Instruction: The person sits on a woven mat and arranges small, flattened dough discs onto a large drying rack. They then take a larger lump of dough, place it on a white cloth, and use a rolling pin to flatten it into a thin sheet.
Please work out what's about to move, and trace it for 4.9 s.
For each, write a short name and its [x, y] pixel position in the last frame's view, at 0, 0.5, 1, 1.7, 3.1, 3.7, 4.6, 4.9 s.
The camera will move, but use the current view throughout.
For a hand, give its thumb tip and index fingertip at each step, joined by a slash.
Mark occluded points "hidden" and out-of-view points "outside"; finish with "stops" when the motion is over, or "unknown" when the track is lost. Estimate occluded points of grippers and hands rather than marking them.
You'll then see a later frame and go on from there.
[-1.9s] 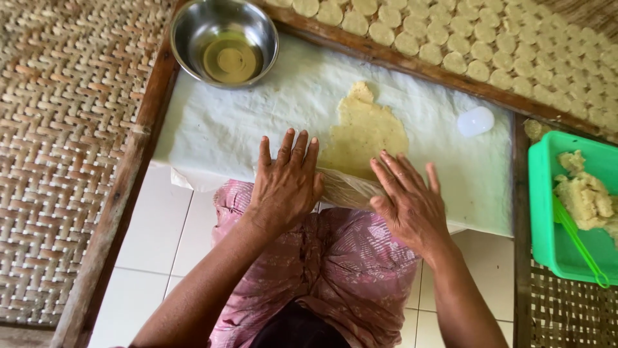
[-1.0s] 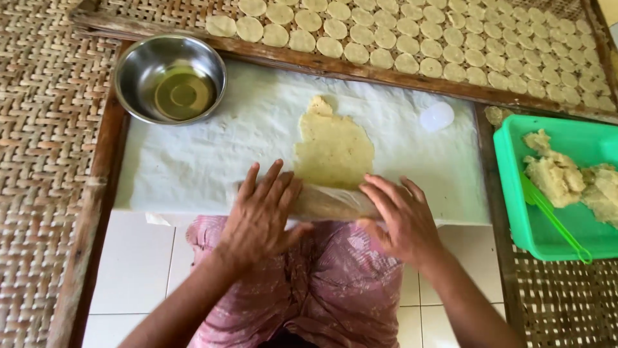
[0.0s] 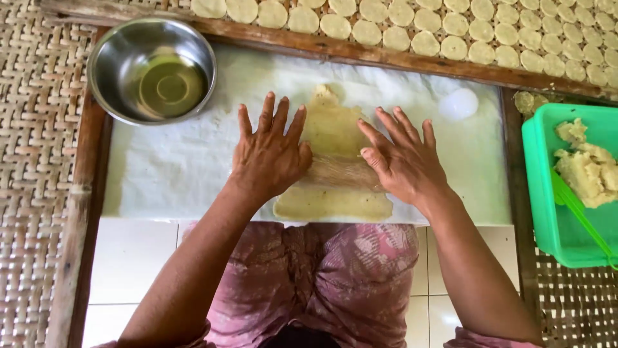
plastic-wrapped wooden rolling pin: [338, 172] [331, 206] [334, 204] [328, 130] [332, 188] [343, 186] [336, 210] [336, 174]
left hand: [304, 147]/[299, 108] [299, 199]/[285, 159] [294, 226]/[296, 173] [297, 85]/[291, 35] [297, 201]/[299, 155] [319, 174]/[308, 130] [277, 222]/[297, 180] [317, 167]/[294, 113]
right hand: [365, 151]/[362, 123] [372, 197]/[367, 163] [371, 232]/[370, 188] [369, 84]/[376, 89] [378, 218]/[379, 177] [387, 165]/[382, 149] [371, 231]/[379, 192] [383, 152]/[381, 138]

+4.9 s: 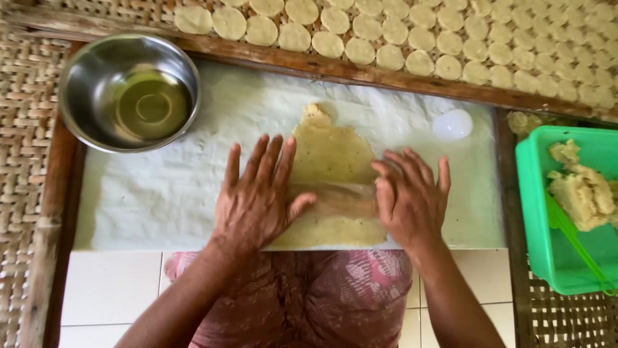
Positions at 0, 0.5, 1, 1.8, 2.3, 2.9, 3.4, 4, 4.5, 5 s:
plastic-wrapped wooden rolling pin: [332, 201] [335, 166] [330, 225] [323, 171] [320, 244] [333, 149] [315, 170] [311, 235] [316, 203] [316, 230]
left hand: [312, 194]/[288, 138] [307, 127]/[299, 78] [292, 243]/[293, 190] [283, 119]/[277, 70] [278, 263]/[267, 217] [272, 190]/[254, 136] [256, 209]/[239, 157] [280, 250]/[270, 204] [276, 170]/[267, 127] [278, 235]/[257, 189]
right hand: [380, 178]/[378, 163] [375, 129]/[372, 122] [358, 248]/[363, 200] [352, 120]/[351, 98] [345, 262]/[344, 218] [287, 254]/[294, 228] [299, 226]/[293, 220] [345, 221]/[345, 193] [343, 157]/[339, 128] [344, 210]/[347, 168]

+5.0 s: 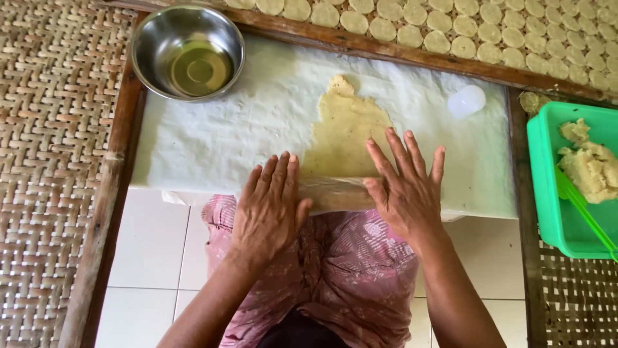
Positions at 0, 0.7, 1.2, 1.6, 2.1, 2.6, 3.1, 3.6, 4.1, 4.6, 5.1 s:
plastic-wrapped wooden rolling pin: [340, 194] [345, 173] [349, 113] [356, 150] [348, 186] [343, 146] [351, 190] [351, 159] [351, 116] [353, 154] [351, 104]
left hand: [306, 196]/[289, 155] [324, 193]/[313, 138] [314, 66]/[319, 21] [326, 146]/[314, 107] [322, 199]/[308, 150] [304, 120]/[303, 78] [310, 208]/[306, 163] [327, 160]/[310, 113] [313, 78]/[313, 29] [316, 167]/[310, 109] [331, 93]/[315, 49]
right hand: [366, 177]/[370, 141] [367, 189]/[375, 151] [378, 73]/[383, 78] [368, 153]/[376, 117] [365, 203]/[368, 164] [370, 112]/[360, 97] [367, 212]/[370, 168] [366, 157]/[367, 128] [381, 77]/[377, 70] [370, 175]/[369, 131] [370, 100]/[370, 80]

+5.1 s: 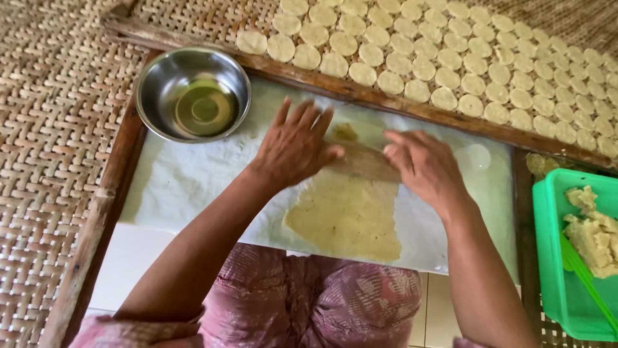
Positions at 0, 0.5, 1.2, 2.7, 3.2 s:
plastic-wrapped wooden rolling pin: [361, 161] [362, 191] [366, 194] [369, 223] [366, 180]
left hand: [341, 150]/[329, 105] [332, 209]/[319, 164] [335, 192]/[322, 152] [322, 232]/[329, 184] [347, 175]/[329, 122]
right hand: [381, 159]/[382, 138] [390, 195]/[390, 167] [384, 190]/[391, 162] [382, 242]/[393, 202] [369, 191]/[387, 147]

